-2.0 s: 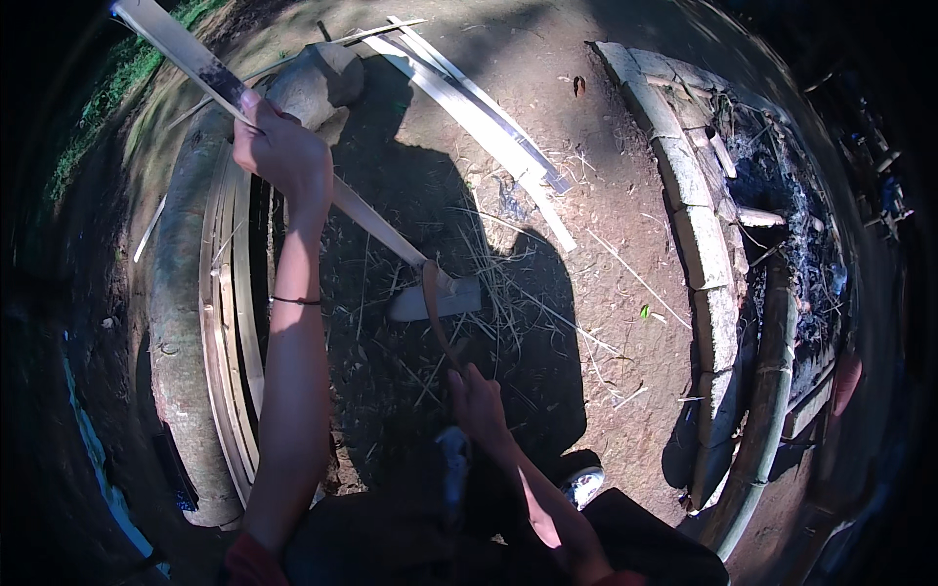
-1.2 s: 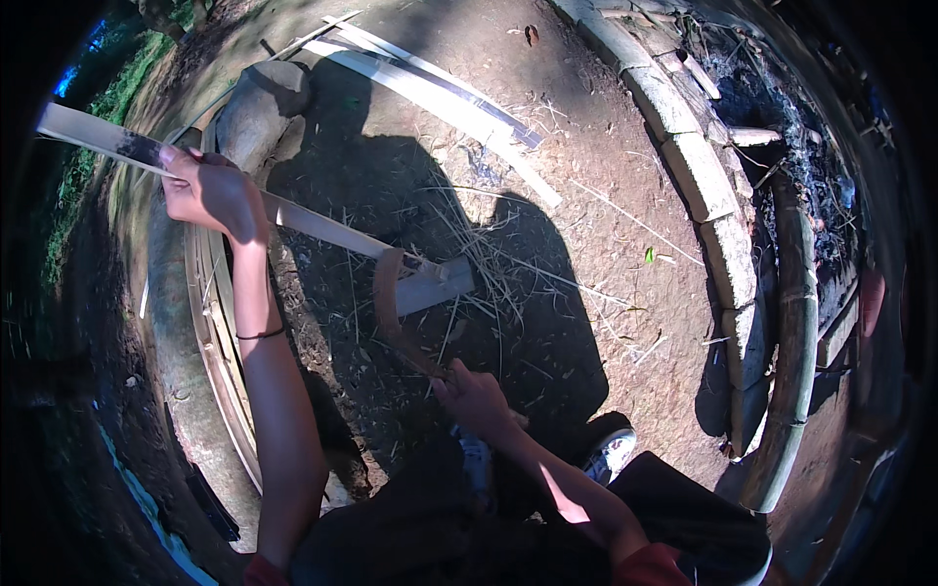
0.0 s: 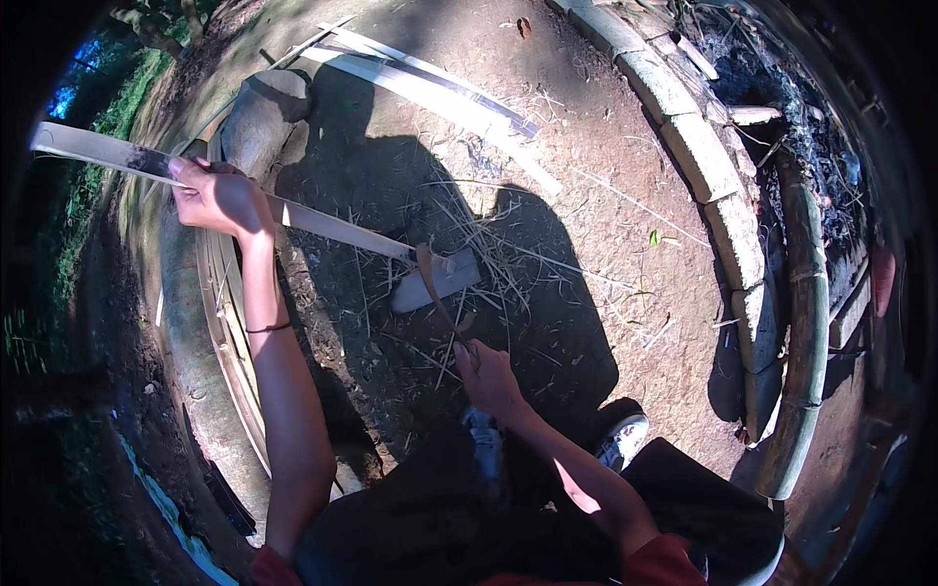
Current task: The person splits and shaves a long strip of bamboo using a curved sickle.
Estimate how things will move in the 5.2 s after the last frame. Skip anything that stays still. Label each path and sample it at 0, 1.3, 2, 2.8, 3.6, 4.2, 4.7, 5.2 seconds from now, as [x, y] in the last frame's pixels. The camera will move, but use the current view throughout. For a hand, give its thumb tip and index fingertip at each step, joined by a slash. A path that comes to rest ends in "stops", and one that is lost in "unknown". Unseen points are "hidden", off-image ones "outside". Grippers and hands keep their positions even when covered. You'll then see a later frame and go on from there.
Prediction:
curved sickle with wooden handle: [444, 312] [611, 149] [638, 326] [592, 348] [571, 387] stops
bamboo strip with dark outer skin: [278, 211] [252, 177] [349, 106] [379, 133] [416, 153] [387, 239] [448, 220] [422, 186]
left hand: [169, 161]/[206, 167] [132, 148]/[188, 140] [348, 101]/[398, 122] [364, 136]/[411, 159] [250, 136]/[289, 138] [242, 170]/[266, 160] [274, 210]/[273, 193] [323, 160]/[346, 140]
right hand: [457, 349]/[469, 366] [613, 208]/[635, 225] [639, 365]/[656, 359] [588, 318]/[573, 346] [616, 339]/[634, 335] [634, 378]/[649, 369] [690, 381]/[695, 368] [672, 392]/[690, 386]

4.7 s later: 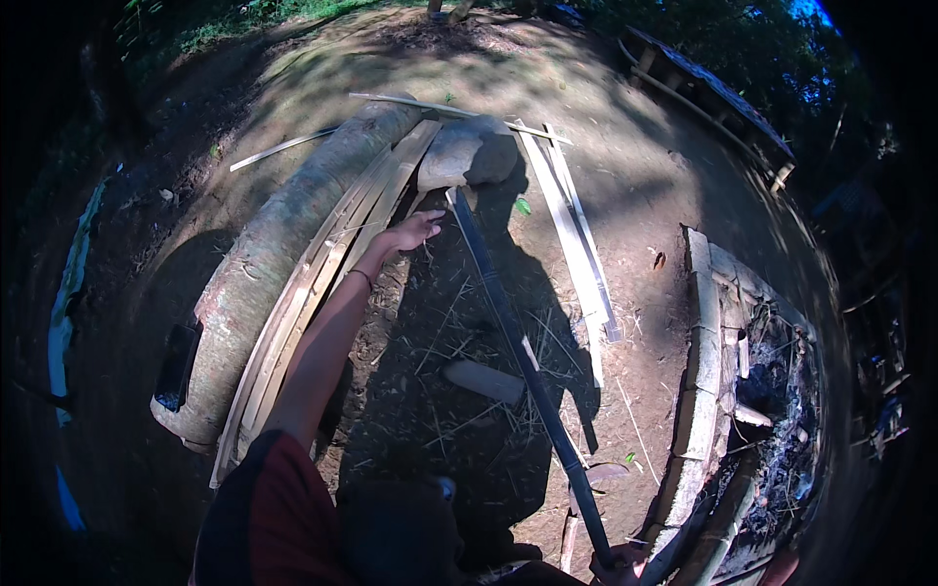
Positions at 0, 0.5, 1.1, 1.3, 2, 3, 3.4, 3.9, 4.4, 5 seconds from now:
bamboo strip with dark outer skin: [516, 344] [568, 329] [572, 330] [554, 343] [533, 318] [499, 316] [520, 337] [520, 337] [496, 283] [425, 147]
left hand: [440, 229]/[445, 216] [532, 256]/[552, 259] [498, 268]/[509, 262] [530, 291]/[562, 288] [532, 291]/[538, 292] [509, 337]/[519, 334] [535, 366]/[545, 360] [536, 374]/[546, 371] [507, 291]/[517, 291] [392, 134]/[398, 138]
right hand: [594, 561]/[602, 555] [597, 551]/[611, 552] [591, 551]/[602, 559] [577, 549]/[588, 550] [566, 539]/[580, 538] [596, 477]/[605, 463] [551, 325]/[548, 338] [530, 293]/[529, 298] [645, 430]/[639, 437] [691, 516]/[704, 504]

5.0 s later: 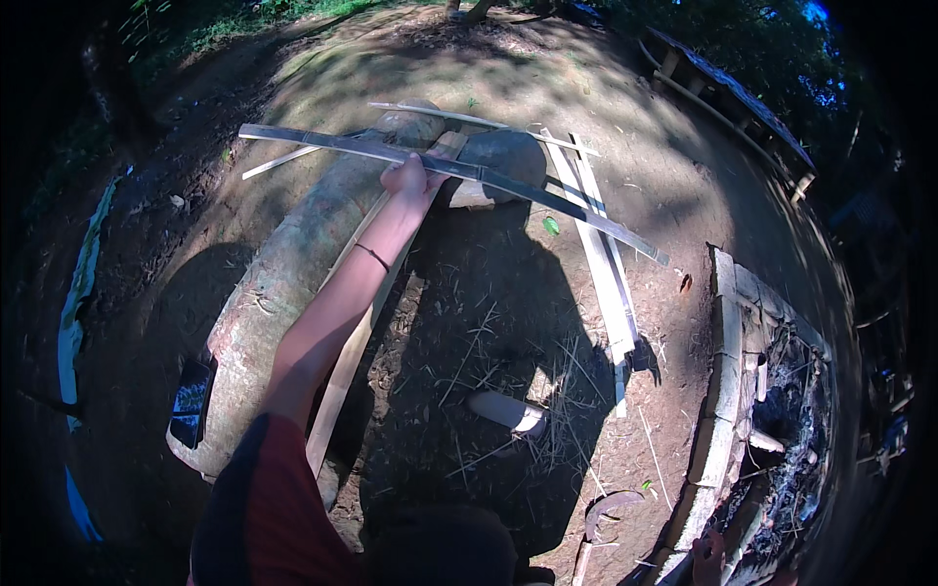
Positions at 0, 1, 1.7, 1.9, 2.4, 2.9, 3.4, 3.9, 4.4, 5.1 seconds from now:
curved sickle with wooden handle: [591, 530] [591, 530] [591, 530] [591, 530] [591, 530] [591, 530] [591, 530] [591, 530] [581, 514] [651, 524]
bamboo strip with dark outer skin: [447, 167] [402, 142] [391, 139] stops
long pale bamboo strip: [594, 264] [594, 264] [594, 264] [601, 267] [609, 282] [645, 321] [643, 314] [580, 224] [574, 201] [631, 193]
left hand: [410, 152]/[417, 155] [384, 134]/[390, 144] [395, 359]/[411, 363] [376, 419]/[390, 422] [457, 411]/[464, 421] [509, 415]/[510, 428] [677, 238]/[642, 244] [703, 168]/[695, 203] [699, 208]/[692, 239] [736, 275]/[749, 245]
right hand: [698, 544]/[711, 532] [662, 560]/[665, 560] [607, 376]/[618, 378] [605, 381]/[621, 382] [622, 388]/[626, 390] [694, 479]/[665, 481] [598, 515]/[606, 511] [588, 500]/[618, 481] [574, 564]/[587, 562] [628, 552]/[628, 548]

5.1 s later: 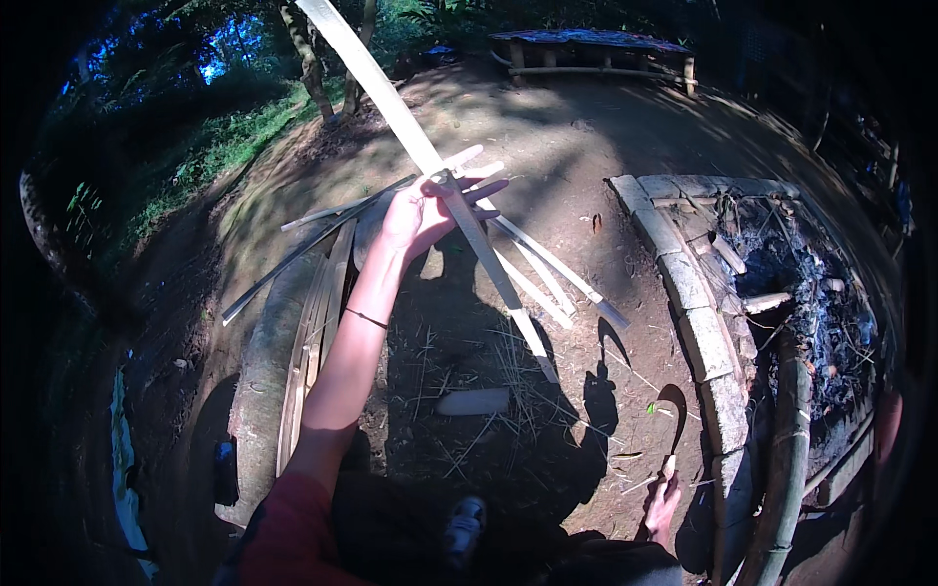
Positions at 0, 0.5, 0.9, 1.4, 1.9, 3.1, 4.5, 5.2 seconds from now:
curved sickle with wooden handle: [676, 442] [706, 416] [698, 337] [603, 253] [554, 322] [490, 341] [523, 362] [500, 349]
long pale bamboo strip: [447, 188] [433, 181] [422, 166] [452, 164] [473, 167] [440, 218] [430, 204] [422, 193]
left hand: [454, 184]/[487, 156] [415, 154]/[445, 137] [381, 128]/[422, 144] [415, 112]/[420, 117] [423, 86]/[426, 126] [363, 102]/[393, 158] [380, 89]/[405, 152] [386, 82]/[412, 144]
right hand: [664, 479]/[665, 477] [693, 443]/[694, 438] [694, 360]/[683, 375] [598, 261]/[587, 286] [540, 335]/[517, 351] [467, 360]/[472, 365] [504, 384]/[507, 387] [489, 375]/[493, 381]

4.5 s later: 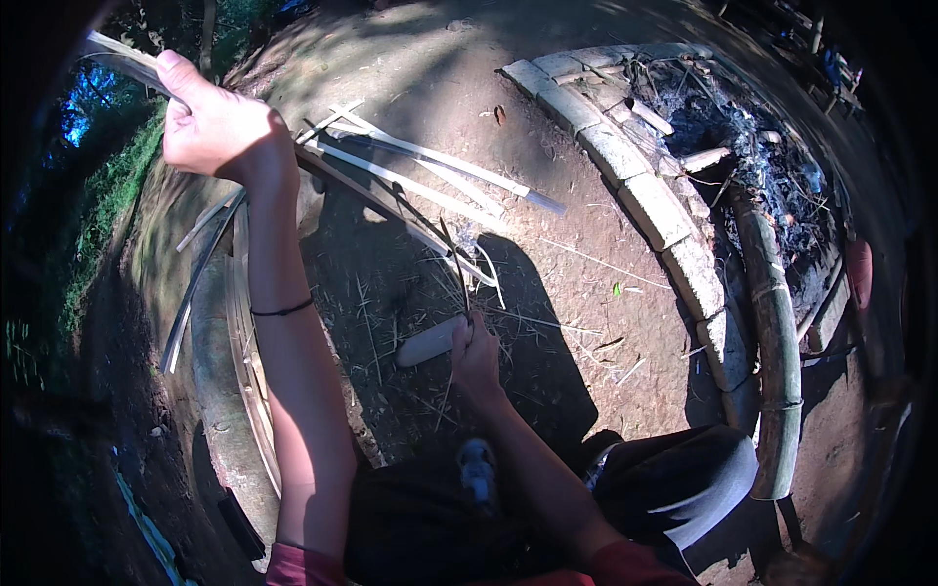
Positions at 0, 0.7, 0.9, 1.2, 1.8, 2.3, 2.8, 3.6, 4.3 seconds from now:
curved sickle with wooden handle: [463, 286] [434, 281] [475, 290] [443, 288] [492, 296] [487, 293] [482, 299] [509, 304] [498, 316]
long pale bamboo strip: [303, 154] [307, 145] [306, 149] [301, 148] [329, 137] [335, 118] [351, 104] [364, 100] [355, 99]
left hand: [171, 48]/[227, 105] [178, 37]/[234, 92] [178, 44]/[230, 101] [174, 39]/[233, 90] [198, 17]/[255, 77] outside/[276, 57] outside/[299, 24] outside/[308, 15] outside/[286, 12]
right hand: [452, 319]/[457, 319] [432, 317]/[439, 320] [469, 322]/[474, 328] [441, 325]/[446, 325] [483, 328]/[487, 330] [484, 322]/[487, 326] [478, 324]/[481, 331] [495, 332]/[495, 337] [491, 346]/[492, 353]

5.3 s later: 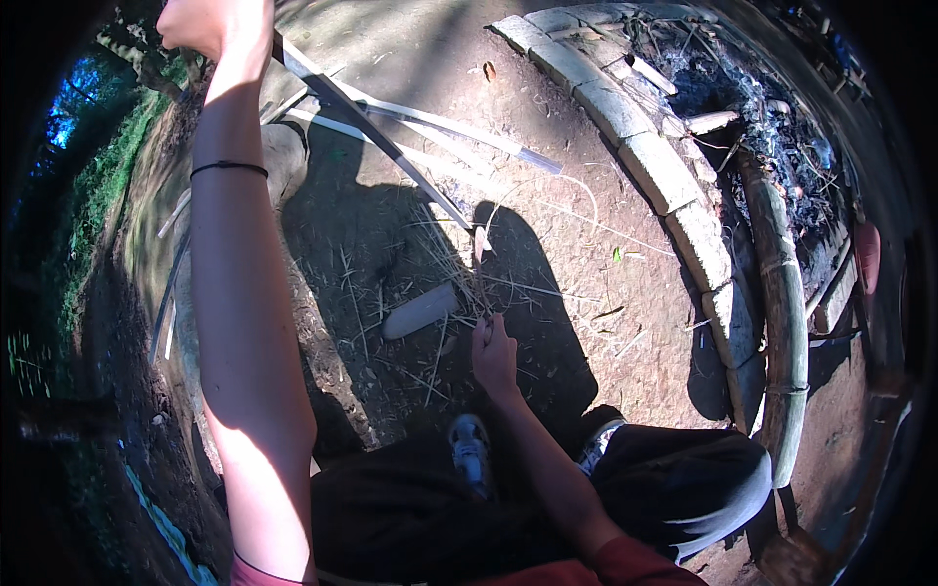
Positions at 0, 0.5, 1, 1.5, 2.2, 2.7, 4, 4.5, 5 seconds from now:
curved sickle with wooden handle: [481, 286] [498, 291] [498, 272] [449, 249] [454, 259] [464, 258] [472, 275] [465, 281] [482, 263]
long pale bamboo strip: [293, 60] [299, 53] [252, 57] [235, 90] [268, 102] [300, 97] [283, 85] hidden hidden
right hand: [478, 320]/[482, 326] [489, 322]/[490, 331] [486, 307]/[476, 319] [438, 292]/[446, 298] [448, 298]/[451, 305] [453, 292]/[456, 298] [465, 310]/[470, 315] [464, 312]/[466, 312] [472, 296]/[471, 311]

